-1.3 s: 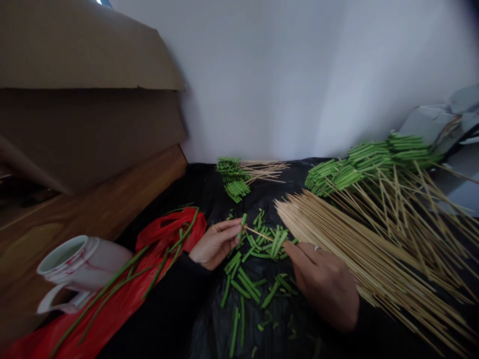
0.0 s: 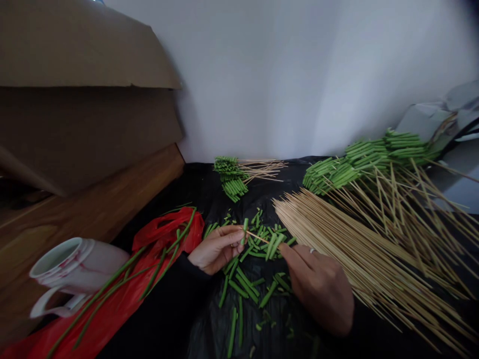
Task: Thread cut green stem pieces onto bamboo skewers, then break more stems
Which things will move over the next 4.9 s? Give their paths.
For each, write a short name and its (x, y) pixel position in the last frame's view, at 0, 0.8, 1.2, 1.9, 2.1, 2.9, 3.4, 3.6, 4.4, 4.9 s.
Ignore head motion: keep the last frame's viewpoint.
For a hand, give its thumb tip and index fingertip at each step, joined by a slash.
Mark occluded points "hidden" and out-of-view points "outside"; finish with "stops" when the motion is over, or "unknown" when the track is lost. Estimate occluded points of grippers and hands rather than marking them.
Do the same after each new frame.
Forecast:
cut green stem piece: (245, 230) (269, 238) (269, 238) (268, 239) (268, 239) (267, 241) (267, 241) (267, 241) (267, 243) (265, 247)
cut green stem piece: hidden (227, 241) (231, 244) (235, 222) (235, 222) (238, 226) (240, 226) (239, 225) (243, 228) (261, 246)
left hand: (246, 234)/(245, 231) (231, 232)/(231, 235) (233, 247)/(230, 248) (236, 225)/(238, 220) (236, 225)/(238, 219) (239, 229)/(240, 227) (241, 229)/(242, 227) (241, 229)/(240, 229) (245, 233)/(244, 232) (262, 250)/(259, 248)

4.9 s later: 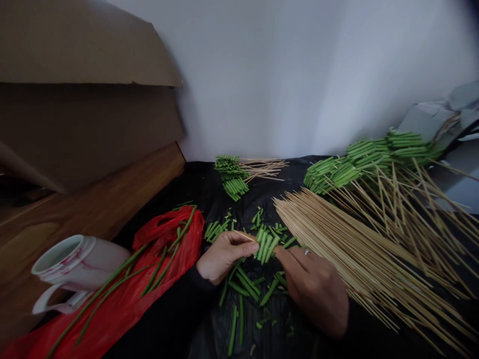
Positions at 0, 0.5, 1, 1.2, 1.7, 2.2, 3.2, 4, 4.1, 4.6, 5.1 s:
bamboo skewer with green stem pieces: (270, 247) (277, 238) (278, 239) (277, 239) (277, 239) (277, 240) (276, 242) (272, 243) (276, 240) stops
cut green stem piece: (266, 245) (271, 235) (272, 236) (271, 236) (270, 236) (269, 238) (269, 240) (265, 241) (269, 237) (270, 238) (272, 234)
cut green stem piece: (261, 244) (268, 232) (267, 233) (267, 233) (265, 234) (265, 236) (265, 238) (260, 239) (264, 235) (265, 236) (267, 232)
cut green stem piece: hidden (234, 264) (236, 262) (235, 233) (236, 222) (238, 224) (243, 227) (255, 238) (260, 233) (260, 234) (263, 230)
small bunch of cut green stems: (215, 230) (215, 230) (215, 230) hidden hidden hidden hidden hidden hidden (214, 229) (240, 237)
left hand: (263, 248)/(260, 246) (249, 251)/(245, 253) (240, 266)/(238, 263) (242, 239)/(239, 237) (237, 223)/(238, 220) (238, 225)/(239, 223) (244, 229)/(244, 228) (252, 238)/(253, 236) (234, 226)/(235, 227) (213, 234)/(217, 226) (243, 238)/(247, 230)
right hand: (288, 261)/(274, 250) (298, 250)/(285, 239) (296, 252)/(283, 240) (297, 250)/(284, 240) (296, 254)/(282, 242) (297, 255)/(281, 242) (296, 256)/(280, 244) (294, 257)/(278, 245) (296, 255)/(280, 242) (296, 254)/(281, 243) (297, 251)/(283, 239)

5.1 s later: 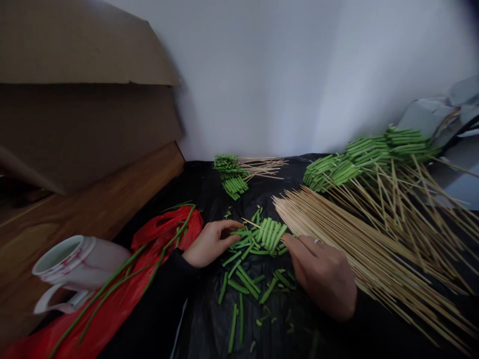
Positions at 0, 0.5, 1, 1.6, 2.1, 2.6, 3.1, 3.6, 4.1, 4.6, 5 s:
cut green stem piece: hidden (235, 224) (242, 220) (238, 221) (238, 221) (239, 222) (242, 223) (241, 222) (244, 226) (246, 228) (254, 234)
left hand: (242, 237)/(247, 229) (240, 223)/(244, 222) (239, 224)/(239, 219) (238, 225)/(242, 218) (239, 225)/(241, 219) (240, 224)/(242, 221) (243, 226)/(244, 223) (242, 226)/(243, 225) (246, 230)/(247, 229) (249, 233)/(250, 232) (255, 237)/(256, 235)

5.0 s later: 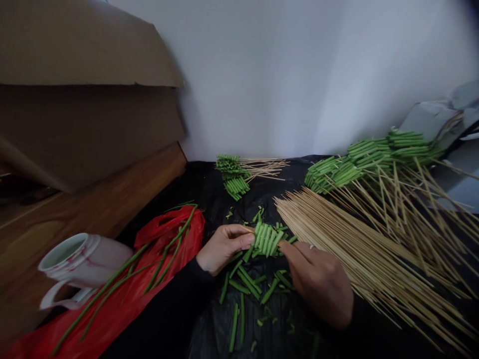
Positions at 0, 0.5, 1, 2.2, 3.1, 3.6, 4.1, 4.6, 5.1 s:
bamboo skewer with green stem pieces: (274, 242) (281, 235) (279, 236) (277, 239) (277, 240) stops
cut green stem piece: (255, 234) (263, 225) (262, 226) (260, 230) (259, 231) (259, 231) stops
cut green stem piece: hidden (242, 245) (242, 222) stops
left hand: (257, 237)/(257, 235) (255, 260)/(246, 252) (246, 230)/(247, 219) (241, 224)/(246, 218) (243, 224)/(247, 220) (242, 224)/(246, 220) (243, 225)/(245, 221) (246, 228)/(247, 225) (244, 227)/(244, 226)

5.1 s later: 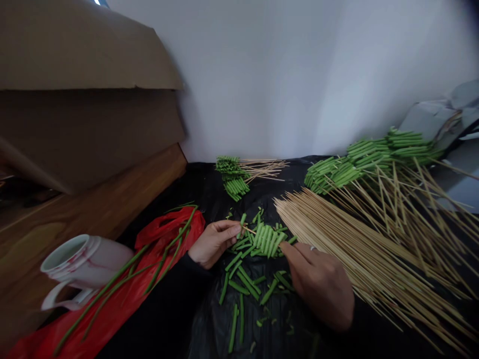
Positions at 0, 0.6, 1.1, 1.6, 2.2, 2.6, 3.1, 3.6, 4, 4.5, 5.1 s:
cut green stem piece: (242, 224) (245, 228) (245, 228) (251, 236) (258, 225) (257, 227) (255, 231) stops
left hand: (244, 228)/(244, 227) (247, 233)/(246, 231) (247, 234)/(246, 233) (253, 239)/(252, 237) (234, 235)/(239, 231) (236, 227)/(238, 225) (241, 226)/(241, 222) (241, 226)/(241, 222) (241, 226)/(240, 221) (243, 229)/(242, 224) (244, 229)/(243, 228)

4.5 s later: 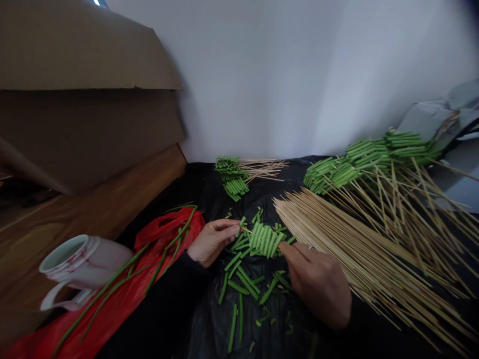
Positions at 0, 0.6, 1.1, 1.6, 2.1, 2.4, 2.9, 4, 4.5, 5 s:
cut green stem piece: (241, 226) (242, 227) (242, 227) (244, 228) (249, 235) (254, 227) (253, 229) stops
cut green stem piece: hidden hidden hidden hidden hidden (233, 235) (235, 230) (238, 225) stops
left hand: (242, 229)/(241, 224) (243, 229)/(242, 228) (244, 232)/(243, 230) (246, 233)/(245, 232) (248, 234)/(248, 232) (237, 227)/(236, 227) (233, 233)/(234, 235) (240, 225)/(245, 222) stops

